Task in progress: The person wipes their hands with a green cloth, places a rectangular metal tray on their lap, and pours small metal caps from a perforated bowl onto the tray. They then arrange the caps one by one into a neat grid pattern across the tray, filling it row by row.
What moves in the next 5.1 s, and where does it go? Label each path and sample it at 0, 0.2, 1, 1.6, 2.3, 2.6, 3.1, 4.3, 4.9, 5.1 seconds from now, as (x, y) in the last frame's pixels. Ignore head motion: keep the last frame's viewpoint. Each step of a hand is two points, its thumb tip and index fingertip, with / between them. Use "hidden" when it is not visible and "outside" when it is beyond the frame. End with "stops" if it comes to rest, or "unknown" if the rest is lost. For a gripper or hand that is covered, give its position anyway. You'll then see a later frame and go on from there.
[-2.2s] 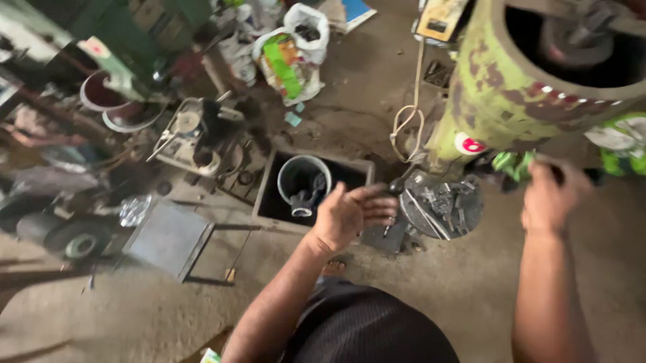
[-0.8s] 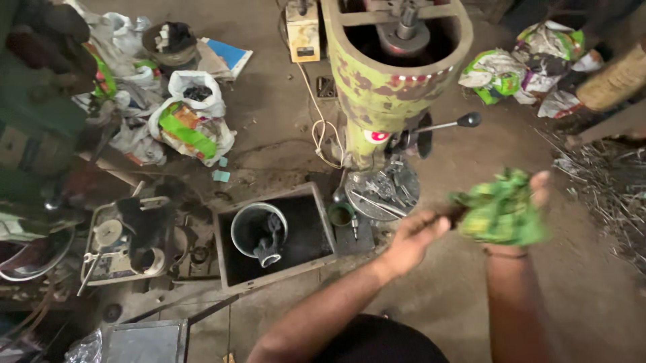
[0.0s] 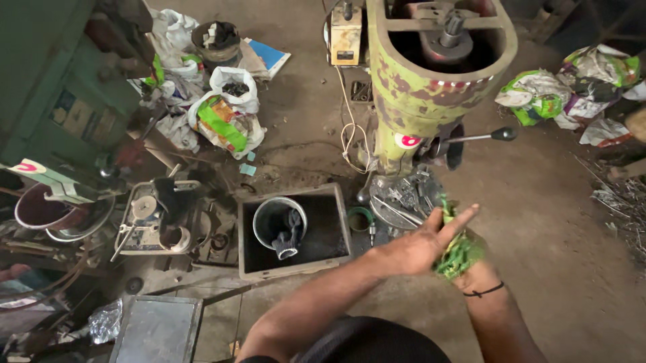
green cloth: (454, 247) (509, 204) (457, 169) (439, 208) (464, 246) (435, 232) (471, 221) (501, 197) (466, 181) (474, 178)
left hand: (439, 269)/(470, 207) (461, 246)/(449, 186) (452, 175)/(455, 162) (455, 195)/(461, 194) (497, 242)/(494, 215) (468, 235)/(468, 206) (495, 226)/(489, 192) (492, 278)/(494, 230) (422, 169)/(461, 156) (435, 193)/(469, 182)
right hand: (465, 216)/(448, 211) (532, 192)/(503, 184) (524, 244)/(463, 187) (446, 235)/(442, 224) (532, 205)/(530, 173) (512, 252)/(518, 181) (615, 203)/(552, 148) (536, 182)/(518, 173) (464, 173)/(473, 162) (484, 166)/(488, 163)

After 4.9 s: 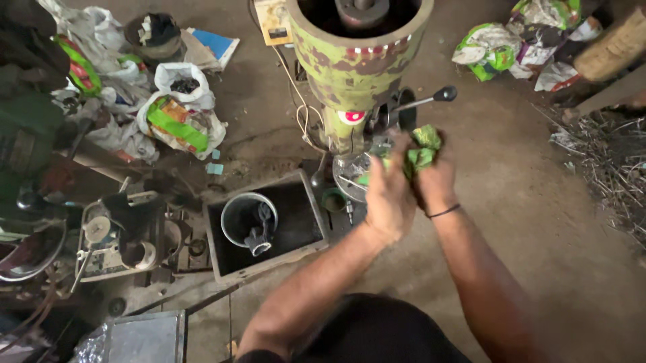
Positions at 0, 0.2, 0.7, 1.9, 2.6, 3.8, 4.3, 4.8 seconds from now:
green cloth: (416, 153) (423, 149) (426, 200) (414, 215) hidden hidden hidden hidden
left hand: (365, 151)/(406, 129) (381, 175)/(417, 156) (402, 213)/(391, 185) (400, 200)/(412, 200) (297, 216)/(297, 217) (293, 222)/(290, 214) (320, 246)/(321, 232) (354, 273)/(361, 260)
right hand: (412, 146)/(420, 133) (430, 136)/(435, 132) (413, 183)/(405, 183) (430, 219)/(424, 191) (380, 77)/(382, 63) (389, 79)/(390, 72) (390, 116)/(393, 110) outside

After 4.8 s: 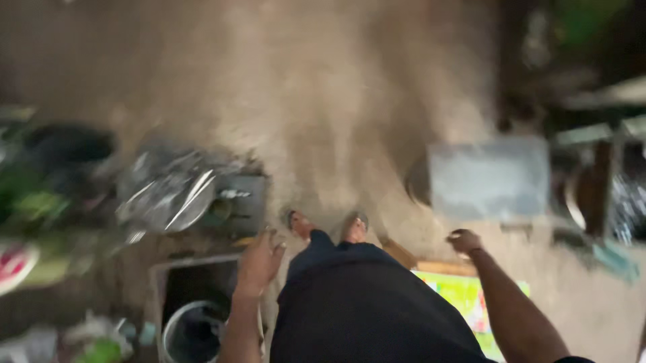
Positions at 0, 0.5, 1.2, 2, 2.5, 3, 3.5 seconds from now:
wooden chair with green seat cover: (459, 297) (459, 297) (459, 297) (469, 294) (458, 333) (451, 318) (447, 295)
left hand: (282, 246)/(273, 231) (381, 194)/(378, 179) (459, 138)/(457, 126) (510, 251)/(508, 251) (492, 288)/(489, 292) (482, 285)/(477, 287) (462, 275)/(461, 275)
right hand: (432, 234)/(441, 225) (469, 282)/(467, 282) (541, 261)/(542, 263) (554, 170)/(550, 166) (536, 186)/(535, 186) (530, 185)/(529, 185) (542, 189)/(542, 187)

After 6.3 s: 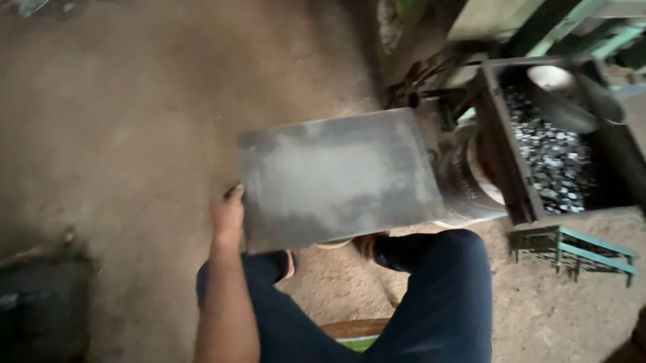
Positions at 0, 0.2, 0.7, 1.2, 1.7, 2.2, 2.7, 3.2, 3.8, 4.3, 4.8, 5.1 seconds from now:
rectangular metal frame: hidden (469, 117) (350, 167) (336, 172) (333, 177) (330, 174) (338, 172) stops
perforated metal bowl: (573, 98) (573, 98) (573, 98) (573, 98) (573, 98) (580, 145) (618, 151) (623, 108) (598, 146) (589, 152) (630, 150) (630, 146)
batch of small metal caps: hidden hidden hidden hidden hidden hidden hidden hidden (549, 155) (549, 152) (599, 149) (608, 148)
left hand: (240, 180)/(235, 180) (229, 175)/(234, 176) (256, 180)/(243, 171) (267, 198)/(250, 181) (262, 201)/(247, 184) (261, 201)/(245, 186) (272, 187)/(252, 167) (541, 230)/(539, 182) (553, 234)/(533, 188) (475, 208)/(472, 171) (243, 172)/(233, 164) (250, 180)/(239, 171)

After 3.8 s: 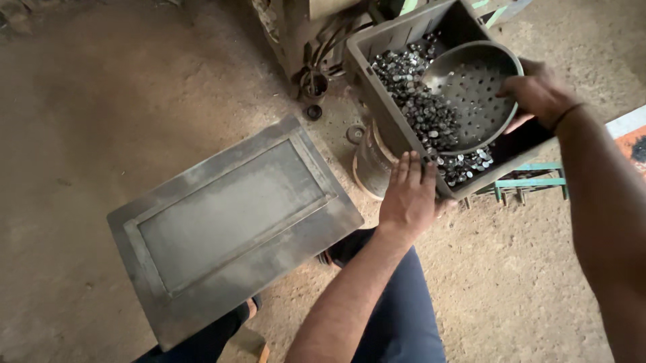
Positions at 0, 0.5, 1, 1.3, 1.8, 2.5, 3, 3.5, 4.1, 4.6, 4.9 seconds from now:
flat rectangular metal tray: (234, 228) (234, 228) (234, 228) (234, 228) (240, 227) (242, 224) (248, 225) stops
rectangular metal frame: (230, 213) (230, 213) (230, 213) (230, 213) (235, 212) (237, 209) (242, 213) stops
perforated metal bowl: (470, 98) (472, 99) (505, 89) (502, 85) (516, 92) (442, 98) (268, 172) (224, 195) (243, 183) (281, 160) (283, 159)
batch of small metal caps: (436, 116) (442, 107) (482, 91) (489, 88) (504, 97) (440, 101) (278, 172) (235, 195) (242, 203) (266, 192) (268, 195)
left hand: (456, 202)/(428, 159) (370, 209)/(355, 172) (120, 256)/(103, 252) (136, 258)/(124, 249) (158, 259)/(144, 244) (168, 259)/(147, 242) (169, 264)/(143, 248) (245, 254)/(170, 228) (246, 252)/(180, 226) (250, 219)/(202, 188) (261, 218)/(214, 191)
right hand: (503, 87)/(499, 76) (501, 115)/(499, 103) (509, 127)/(499, 114) (504, 124)/(493, 107) (510, 124)/(498, 107) (454, 146)/(447, 130) (303, 200)/(305, 169) (269, 219)/(273, 184) (288, 206)/(293, 168) (322, 186)/(329, 152) (322, 186)/(331, 154)

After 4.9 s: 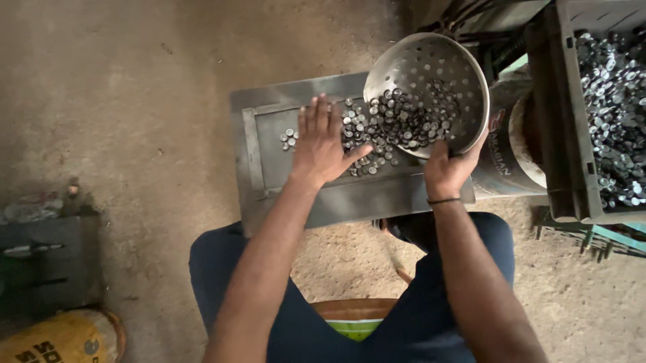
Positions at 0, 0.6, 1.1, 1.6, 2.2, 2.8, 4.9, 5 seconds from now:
perforated metal bowl: (426, 96) (434, 97) (449, 94) (452, 91) (485, 86) (479, 86) hidden hidden
batch of small metal caps: (384, 129) (373, 137) (370, 137) (363, 141) (357, 140) (346, 142) stops
left hand: (369, 149)/(332, 103) (339, 109)/(334, 102) (341, 100)/(335, 95) (299, 86)/(290, 64) (394, 149)/(369, 108) (371, 185)/(347, 139) (259, 154)/(253, 167) (262, 158)/(257, 173)
right hand: (444, 144)/(476, 112) (456, 143)/(496, 105) (473, 141)/(513, 97) (476, 137)/(515, 95) (480, 139)/(524, 113) (476, 138)/(518, 111) (513, 159)/(535, 141) (463, 157)/(480, 136)

